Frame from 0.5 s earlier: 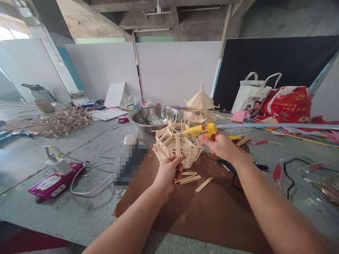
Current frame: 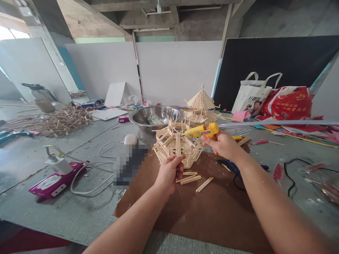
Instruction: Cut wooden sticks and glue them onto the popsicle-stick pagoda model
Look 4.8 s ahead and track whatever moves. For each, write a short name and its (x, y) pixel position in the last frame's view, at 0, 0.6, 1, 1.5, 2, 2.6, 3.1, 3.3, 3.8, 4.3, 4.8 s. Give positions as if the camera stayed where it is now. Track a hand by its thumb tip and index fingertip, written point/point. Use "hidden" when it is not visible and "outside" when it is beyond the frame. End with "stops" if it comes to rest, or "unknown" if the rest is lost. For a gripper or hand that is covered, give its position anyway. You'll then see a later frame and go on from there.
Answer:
yellow hot glue gun: (206, 131) (203, 136) (204, 136) (211, 128) (213, 127) (216, 125) (215, 125) (215, 125) (214, 126) (218, 124) (214, 126)
left hand: (185, 155)/(184, 159) (184, 154)/(185, 159) (185, 154)/(182, 165) (185, 156)/(176, 168) (178, 153)/(169, 160) (178, 145)/(171, 150) (176, 145)/(171, 152) (175, 145)/(171, 152) (175, 145)/(171, 152) (190, 163)/(185, 165) (176, 157)/(170, 153)
right hand: (203, 139)/(208, 146) (202, 144)/(205, 148) (202, 144)/(207, 150) (209, 136)/(208, 142) (211, 133)/(209, 141) (213, 133)/(211, 140) (212, 132)/(211, 139) (212, 132)/(210, 140) (212, 133)/(210, 141) (215, 130)/(213, 137) (211, 133)/(210, 138)

